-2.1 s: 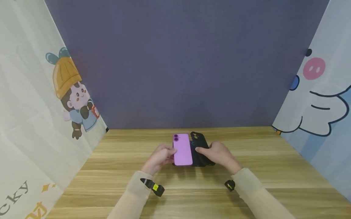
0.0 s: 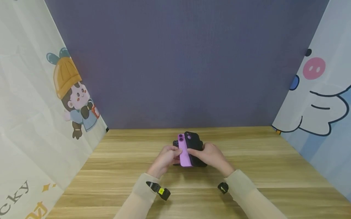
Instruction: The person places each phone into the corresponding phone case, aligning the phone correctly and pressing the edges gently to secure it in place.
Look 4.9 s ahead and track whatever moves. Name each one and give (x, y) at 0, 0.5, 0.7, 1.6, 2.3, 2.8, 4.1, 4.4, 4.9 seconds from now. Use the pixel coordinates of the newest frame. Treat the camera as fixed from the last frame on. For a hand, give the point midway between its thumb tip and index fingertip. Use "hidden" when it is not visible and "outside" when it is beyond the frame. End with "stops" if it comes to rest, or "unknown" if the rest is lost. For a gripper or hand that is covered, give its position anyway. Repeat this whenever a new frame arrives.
pink smartphone: (186, 151) (187, 151) (187, 151) (189, 151) (190, 151) (190, 153) (195, 152) (195, 154) (196, 159)
black phone case: (196, 149) (195, 150) (194, 150) (191, 151) (190, 151) (190, 153) (195, 152) (195, 154) (196, 159)
right hand: (196, 154) (201, 152) (201, 152) (198, 154) (197, 153) (198, 149) (209, 142) (208, 142) (205, 146)

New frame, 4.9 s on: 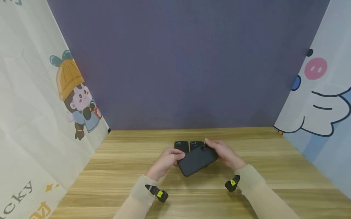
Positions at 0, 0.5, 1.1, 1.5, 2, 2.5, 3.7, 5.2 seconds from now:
pink smartphone: (197, 159) (198, 160) (200, 156) (198, 155) (198, 155) (196, 156) (194, 157) (194, 153)
black phone case: (197, 159) (198, 160) (200, 156) (198, 155) (198, 155) (196, 156) (194, 157) (194, 153)
left hand: (188, 157) (188, 157) (186, 155) (183, 153) (181, 153) (180, 153) (179, 151) (179, 155)

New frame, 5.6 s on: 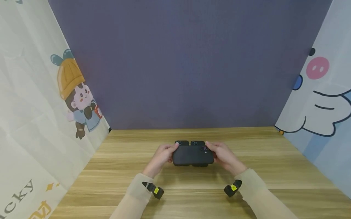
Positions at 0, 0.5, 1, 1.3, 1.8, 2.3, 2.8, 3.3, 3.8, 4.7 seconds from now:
pink smartphone: (193, 155) (193, 155) (194, 161) (194, 161) (191, 148) (192, 149) (191, 152) (191, 152) (196, 155) (187, 160)
black phone case: (193, 155) (193, 155) (194, 161) (194, 161) (191, 148) (192, 149) (191, 152) (191, 152) (196, 155) (187, 160)
left hand: (180, 149) (180, 150) (185, 159) (185, 160) (183, 151) (186, 155) (184, 153) (185, 153) (189, 162) (181, 165)
right hand: (206, 148) (205, 147) (203, 148) (205, 146) (204, 149) (204, 149) (202, 152) (198, 154) (201, 154) (195, 165)

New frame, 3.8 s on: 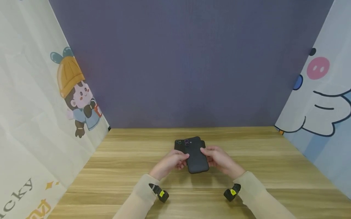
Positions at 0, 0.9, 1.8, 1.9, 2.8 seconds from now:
pink smartphone: (196, 155) (187, 160) (193, 176) (193, 177) (194, 183)
black phone case: (196, 155) (187, 160) (193, 176) (193, 177) (194, 183)
left hand: (189, 161) (181, 164) (187, 179) (186, 180) (186, 185)
right hand: (201, 153) (195, 164) (203, 181) (203, 182) (204, 188)

